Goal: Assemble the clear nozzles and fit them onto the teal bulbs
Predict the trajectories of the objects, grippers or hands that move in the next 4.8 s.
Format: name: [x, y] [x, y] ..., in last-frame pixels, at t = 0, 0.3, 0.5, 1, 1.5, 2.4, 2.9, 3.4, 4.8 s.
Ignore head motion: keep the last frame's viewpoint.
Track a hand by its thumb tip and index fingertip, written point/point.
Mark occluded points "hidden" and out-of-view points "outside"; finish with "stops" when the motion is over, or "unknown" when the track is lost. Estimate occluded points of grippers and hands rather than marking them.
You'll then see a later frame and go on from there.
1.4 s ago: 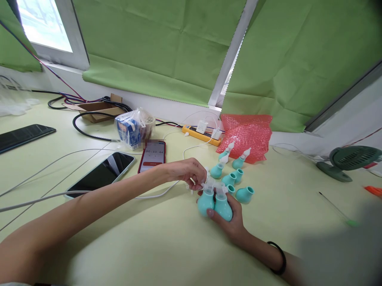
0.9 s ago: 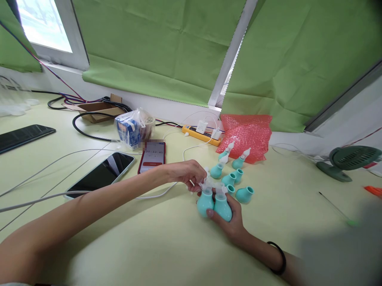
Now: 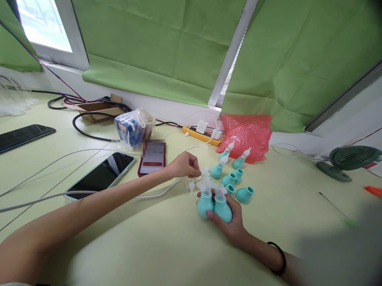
pair of teal bulbs: [214, 207] [214, 206] [214, 206] [214, 207] [214, 206] [213, 206] [216, 218] hidden hidden
left hand: [199, 176]/[198, 173] [198, 174]/[200, 172] [197, 173]/[200, 172] [196, 172]/[199, 172] [191, 174]/[197, 175] [219, 195]/[219, 185] [208, 200]/[206, 207] [213, 212]/[208, 215] [215, 211]/[210, 213]
right hand: [207, 212]/[208, 194] [207, 211]/[207, 193] [207, 212]/[208, 193] [207, 211]/[207, 194] [207, 211]/[208, 193] [204, 208]/[207, 201] [202, 215]/[204, 209] [203, 220]/[205, 214] [202, 222]/[202, 215]

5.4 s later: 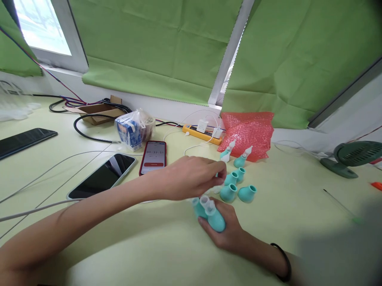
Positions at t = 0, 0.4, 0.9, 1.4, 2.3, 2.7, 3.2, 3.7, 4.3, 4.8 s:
pair of teal bulbs: [210, 216] [208, 222] [218, 208] [215, 207] [211, 211] [208, 218] [208, 222] [214, 208] [219, 212] [215, 152]
clear nozzle: [195, 202] [191, 208] [198, 199] [204, 190] hidden hidden hidden hidden hidden hidden
clear nozzle: [206, 203] [202, 216] [222, 192] [217, 189] [211, 195] [207, 204] hidden hidden hidden hidden
left hand: [219, 179]/[216, 184] [189, 172]/[192, 178] [220, 181]/[206, 191] [212, 178]/[200, 190] [223, 194]/[200, 194] [221, 201]/[196, 203] [202, 168]/[197, 169] [209, 167]/[208, 166] [233, 219]/[222, 201] [222, 152]/[214, 146]
right hand: [203, 219]/[202, 210] [202, 226]/[195, 209] [210, 210]/[212, 204] [207, 208]/[209, 207] [204, 212]/[202, 209] [201, 223]/[201, 223] [203, 230]/[195, 211] [207, 212]/[205, 196] [214, 227]/[221, 185] [221, 229]/[214, 194]

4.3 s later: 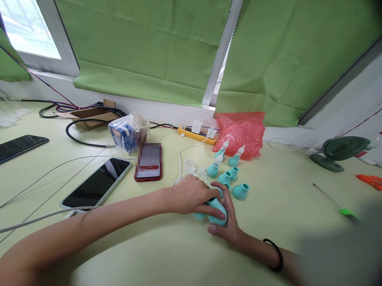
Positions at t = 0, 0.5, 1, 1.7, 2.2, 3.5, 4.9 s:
pair of teal bulbs: [211, 211] [208, 153] [204, 155] hidden hidden [200, 157] [200, 157]
teal bulb: [213, 170] [213, 170] [213, 170] [213, 170] [231, 188] [210, 221] [208, 210]
clear nozzle: [217, 161] [217, 161] [217, 161] hidden hidden [200, 205] [194, 201]
left hand: [224, 218]/[215, 200] [215, 153]/[207, 147] [212, 160]/[204, 151] [229, 161]/[223, 159] [259, 165]/[254, 169] [204, 173]/[199, 169] [190, 193]/[190, 200]
right hand: [206, 226]/[213, 186] [212, 228]/[206, 194] [210, 226]/[204, 199] [207, 220]/[205, 202] [215, 210]/[209, 194] [199, 220]/[197, 203] [204, 211]/[194, 200]

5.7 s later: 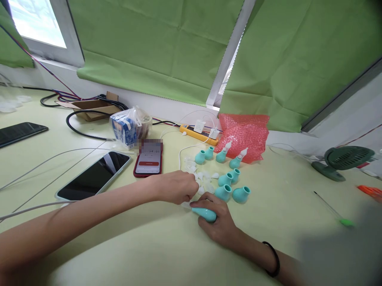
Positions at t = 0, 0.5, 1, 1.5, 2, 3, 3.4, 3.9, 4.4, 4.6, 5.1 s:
teal bulb: [205, 214] [204, 218] [205, 212] [205, 211] [207, 212] [211, 214] [206, 232] [205, 211] [211, 164] stops
left hand: [185, 195]/[183, 202] [184, 205]/[184, 209] [180, 203]/[182, 205] [186, 200]/[187, 208] [186, 196]/[189, 197] [213, 194]/[191, 208] [201, 176]/[192, 176] [189, 178]/[195, 174] [184, 188]/[195, 178] [182, 191]/[196, 177] [185, 189]/[198, 178]
right hand: [204, 217]/[190, 207] [203, 220]/[188, 211] [205, 216]/[192, 210] [205, 216]/[191, 208] [206, 218]/[192, 211] [202, 216]/[206, 210] [196, 238]/[196, 225] [204, 212]/[201, 198] [213, 163]/[216, 159] [224, 151]/[228, 142] [243, 147]/[244, 151]

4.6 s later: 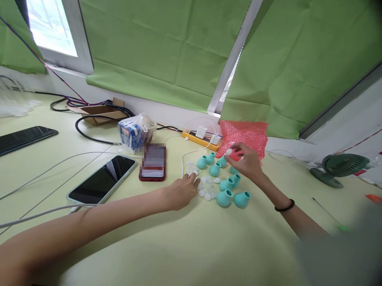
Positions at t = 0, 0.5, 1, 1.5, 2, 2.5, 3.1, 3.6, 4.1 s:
teal bulb: [236, 164] [235, 162] [209, 197] [196, 189] [195, 187] [194, 197] [197, 198] [194, 199] [194, 200]
white nozzle tip: [246, 157] [248, 154] [245, 197] [233, 181] [216, 181] hidden hidden hidden hidden
left hand: [187, 195]/[200, 181] [190, 193]/[201, 182] [228, 210]/[221, 205] [223, 180]/[212, 192] [212, 167]/[210, 178] [213, 177]/[208, 187] [209, 172]/[205, 184] [210, 175]/[205, 187] [210, 179]/[205, 190]
right hand: [227, 157]/[230, 148] [244, 153]/[245, 157] [234, 196]/[231, 191] [233, 170]/[229, 185] [217, 175]/[216, 169] [215, 188]/[213, 187] [215, 186]/[213, 187] [217, 191]/[211, 191] [214, 193]/[214, 189]

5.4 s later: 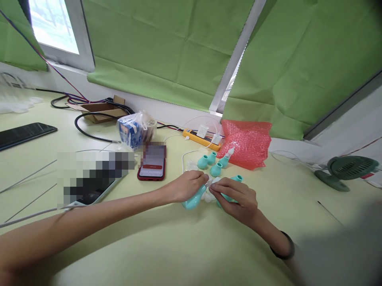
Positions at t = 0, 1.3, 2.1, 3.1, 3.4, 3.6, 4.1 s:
teal bulb: [193, 199] [197, 202] [200, 199] [191, 179] [193, 188] [205, 200] [208, 211]
left hand: [210, 175]/[203, 187] [210, 175]/[207, 190] [207, 172]/[205, 185] [207, 159]/[205, 174] [216, 180]/[209, 187] [214, 208]/[208, 212] [208, 218]/[205, 221]
right hand: [215, 189]/[211, 190] [211, 188]/[212, 185] [214, 188]/[212, 185] [215, 189]/[214, 192] [215, 182]/[211, 184] [212, 190]/[216, 199] [210, 192]/[223, 209]

